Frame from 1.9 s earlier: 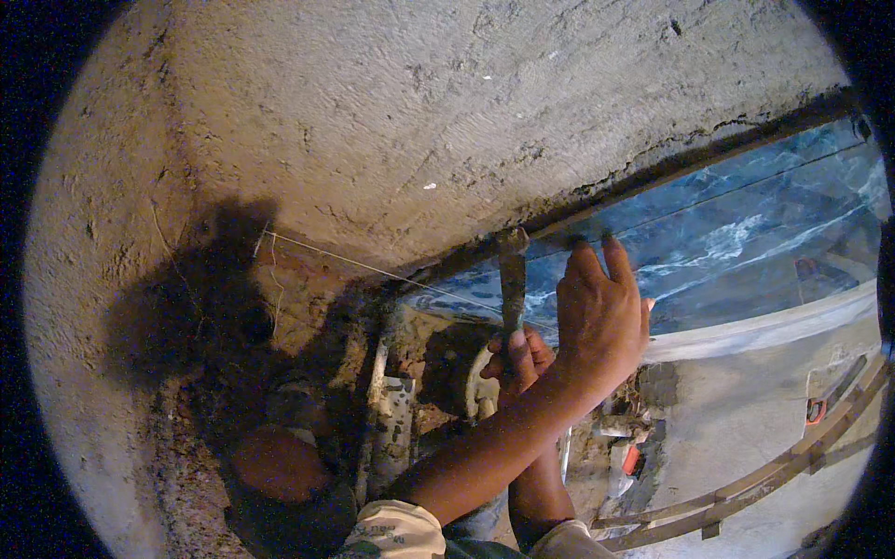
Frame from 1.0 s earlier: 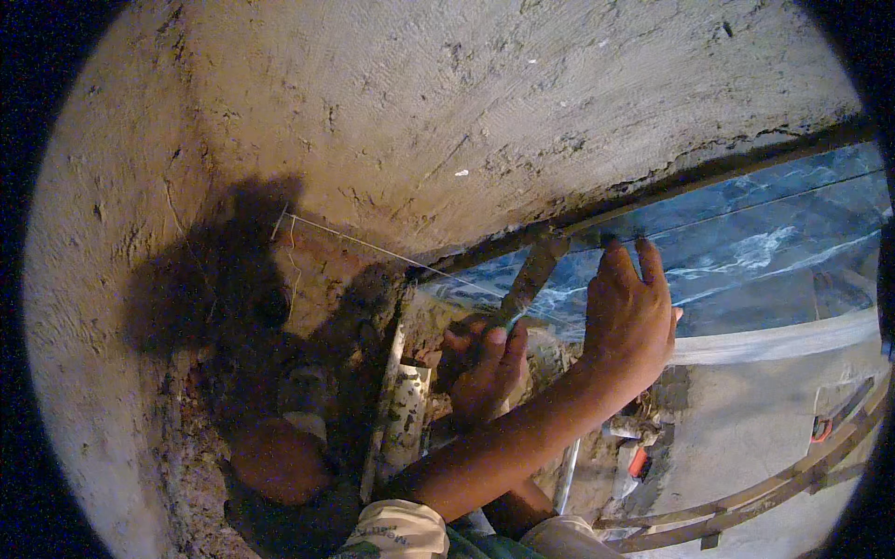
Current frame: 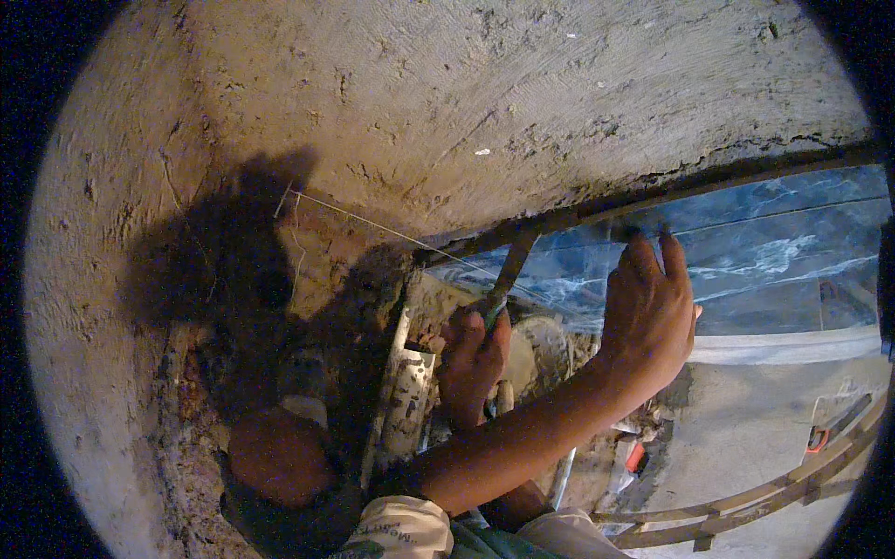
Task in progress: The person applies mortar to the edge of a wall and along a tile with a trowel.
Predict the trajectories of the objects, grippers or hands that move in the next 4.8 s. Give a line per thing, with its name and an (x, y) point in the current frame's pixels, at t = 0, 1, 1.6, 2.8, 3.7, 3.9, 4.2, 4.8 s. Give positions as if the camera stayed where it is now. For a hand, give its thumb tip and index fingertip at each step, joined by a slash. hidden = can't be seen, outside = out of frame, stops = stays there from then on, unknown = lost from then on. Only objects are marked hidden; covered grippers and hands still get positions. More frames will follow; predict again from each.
narrow putty knife with green handle: (501, 291) (525, 292) hidden (569, 276) (582, 230) (628, 222) (511, 236) (512, 235)
left hand: (688, 304)/(664, 240) (690, 294)/(666, 243) (691, 285)/(669, 252) (675, 304)/(650, 248) (676, 302)/(658, 251) (671, 298)/(655, 250) (677, 308)/(667, 263) (678, 301)/(674, 264)
right hand: (468, 321)/(486, 303) (516, 321)/(523, 308) (554, 414)/(567, 388) (595, 302)/(570, 267) (640, 253)/(611, 226) (682, 253)/(654, 221) (543, 254)/(535, 235) (542, 243)/(534, 231)

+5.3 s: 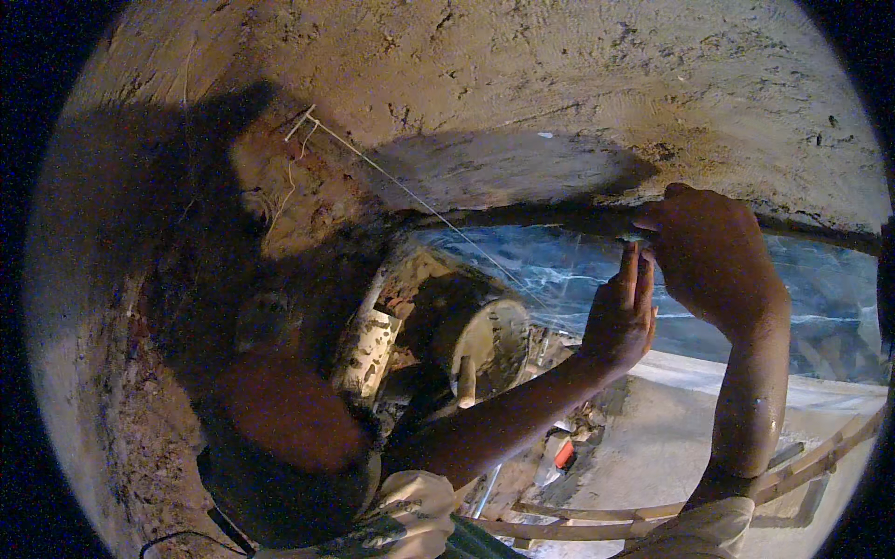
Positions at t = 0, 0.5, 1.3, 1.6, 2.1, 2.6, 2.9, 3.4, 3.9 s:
narrow putty knife with green handle: (624, 222) (735, 305) (526, 391) (499, 367) (479, 342) (497, 361) (552, 394) (674, 368) (623, 287)
left hand: (647, 308)/(643, 262) (651, 313)/(632, 255) (626, 285)/(631, 234) (623, 275)/(626, 220) (620, 281)/(627, 223) (619, 290)/(626, 236) (623, 290)/(627, 243) (633, 296)/(629, 251) (634, 300)/(616, 259)
right hand: (662, 244)/(651, 226) (756, 370)/(771, 328) (528, 391)/(519, 404) (501, 364)/(492, 374) (476, 340)/(472, 351) (493, 357)/(483, 359) (566, 411)/(552, 398) (661, 425)/(656, 383) (615, 335)/(642, 301)

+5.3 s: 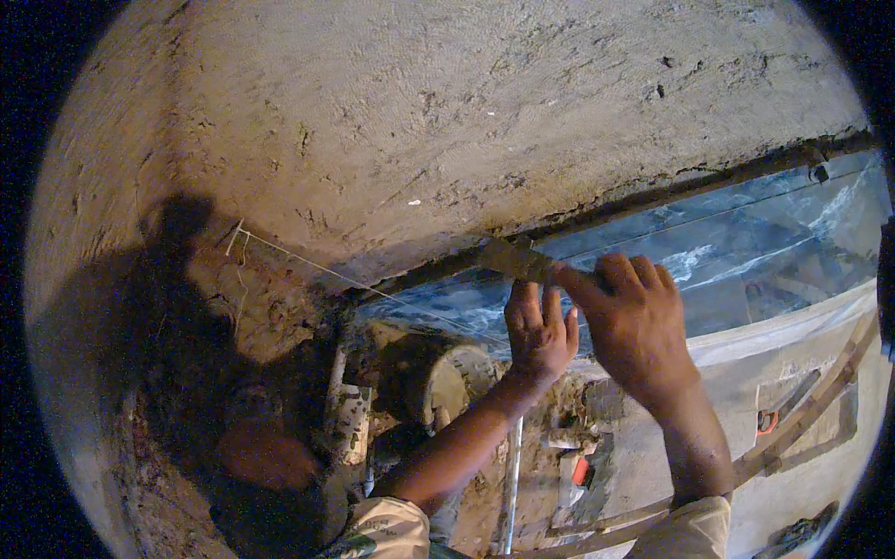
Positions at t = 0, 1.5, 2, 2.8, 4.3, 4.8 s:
narrow putty knife with green handle: (538, 268) (559, 235) (644, 254) (497, 416) (468, 401) (547, 411)
left hand: (571, 314)/(550, 278) (574, 313)/(553, 274) (573, 313)/(550, 274) (529, 289)/(537, 249) (532, 293)/(535, 253) (535, 298)/(533, 264)
right hand: (595, 306)/(568, 273) (619, 243)/(592, 230) (708, 287)/(682, 257) (504, 419)/(507, 426) (473, 399)/(466, 405) (564, 425)/(549, 416)

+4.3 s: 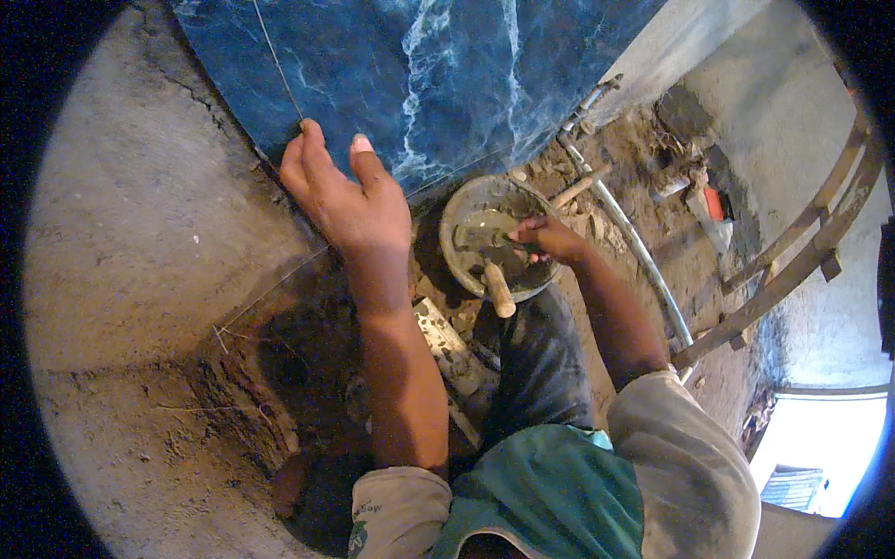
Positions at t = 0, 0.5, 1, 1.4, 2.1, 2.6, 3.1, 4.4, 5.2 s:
narrow putty knife with green handle: (510, 239) (570, 200) (359, 168) (330, 166) (291, 191) (256, 215) (222, 179) (225, 148) (604, 223)
left hand: (358, 142)/(308, 121) (366, 143)/(320, 128) (389, 128)/(355, 119) (389, 106)/(388, 118) (423, 114)/(357, 113) (471, 86)/(423, 83) (420, 109)/(350, 110) (425, 107)/(353, 109) (379, 130)/(325, 117)
right hand: (511, 235)/(514, 242) (601, 202)/(579, 202) (440, 211)/(387, 161) (411, 192)/(339, 180) (384, 234)/(296, 201) (290, 213)/(276, 199) (227, 149)/(229, 150) (226, 104)/(231, 120) (627, 226)/(625, 222)

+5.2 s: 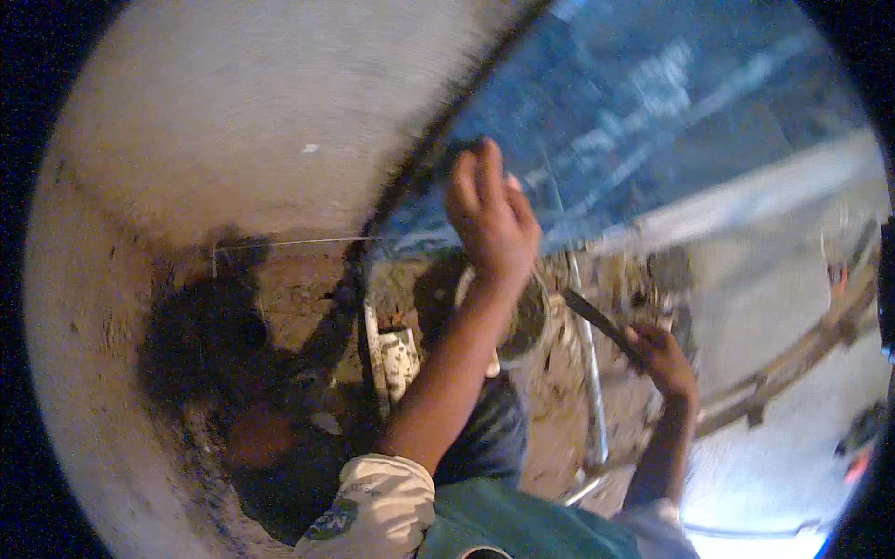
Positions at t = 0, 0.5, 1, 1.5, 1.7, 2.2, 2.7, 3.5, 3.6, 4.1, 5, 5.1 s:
narrow putty knife with green handle: (608, 328) (499, 307) (492, 298) (540, 301) (564, 310) (612, 234) (554, 177) (513, 180) (526, 169) (440, 124) (503, 65) (443, 122)
left hand: (517, 181)/(491, 143) (484, 180)/(476, 135) (491, 184)/(482, 139) (491, 177)/(481, 137) (491, 181)/(478, 141) (509, 182)/(489, 152) (519, 181)/(500, 155) (523, 185)/(499, 159) (522, 183)/(500, 160) (530, 178)/(505, 152) (528, 177)/(501, 150) (540, 177)/(511, 149)
right hand: (627, 336)/(622, 333) (500, 312)/(500, 318) (490, 295)/(491, 308) (543, 293)/(535, 302) (576, 302)/(560, 305) (629, 286)/(629, 239) (569, 241)/(566, 195) (554, 272)/(546, 204) (584, 262)/(557, 186) (488, 111)/(483, 108) (564, 34)/(557, 24) (526, 83)/(522, 70)

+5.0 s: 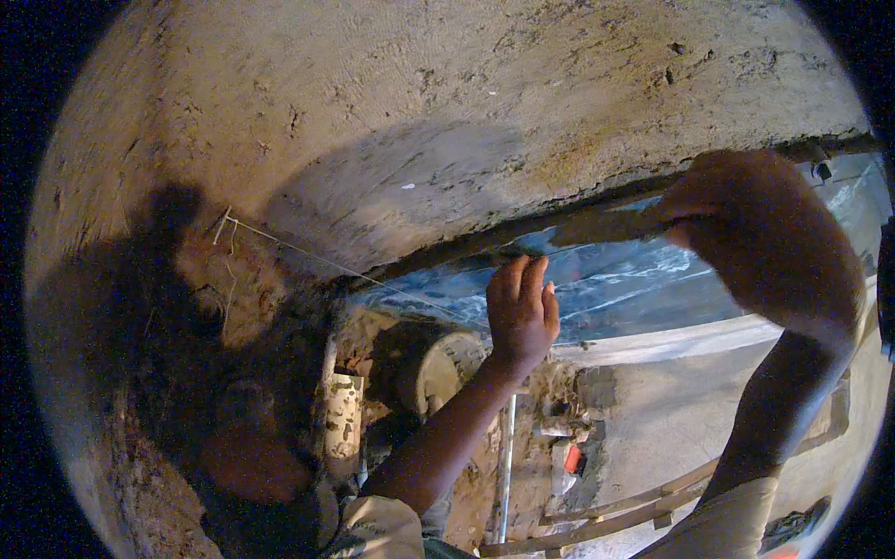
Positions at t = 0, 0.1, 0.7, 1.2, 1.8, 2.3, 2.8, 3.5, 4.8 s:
narrow putty knife with green handle: (629, 224) (568, 239) (464, 239) (578, 221) (695, 257) (612, 262) (649, 266) (705, 211) (683, 315)
right hand: (680, 230)/(676, 219) (644, 249)/(642, 236) (516, 242)/(510, 229) (625, 205)/(624, 204) (726, 317)/(731, 286) (611, 333)/(622, 284) (695, 323)/(690, 285) (746, 225)/(738, 210) (702, 365)/(704, 340)

